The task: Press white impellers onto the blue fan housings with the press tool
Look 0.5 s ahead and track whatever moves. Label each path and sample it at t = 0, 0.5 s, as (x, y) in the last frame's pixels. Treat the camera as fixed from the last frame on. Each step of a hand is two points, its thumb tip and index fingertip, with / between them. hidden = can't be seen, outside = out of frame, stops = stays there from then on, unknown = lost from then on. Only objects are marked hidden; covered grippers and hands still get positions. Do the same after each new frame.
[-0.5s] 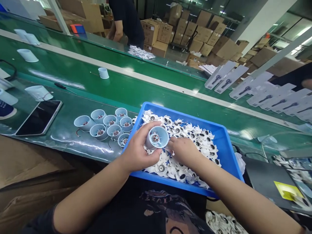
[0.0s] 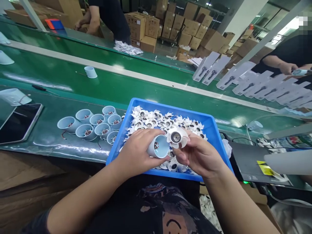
light blue fan housing: (159, 146) (165, 155)
left hand: (169, 158)/(164, 137) (174, 159)/(173, 142)
right hand: (180, 140)/(175, 140) (168, 156)/(165, 153)

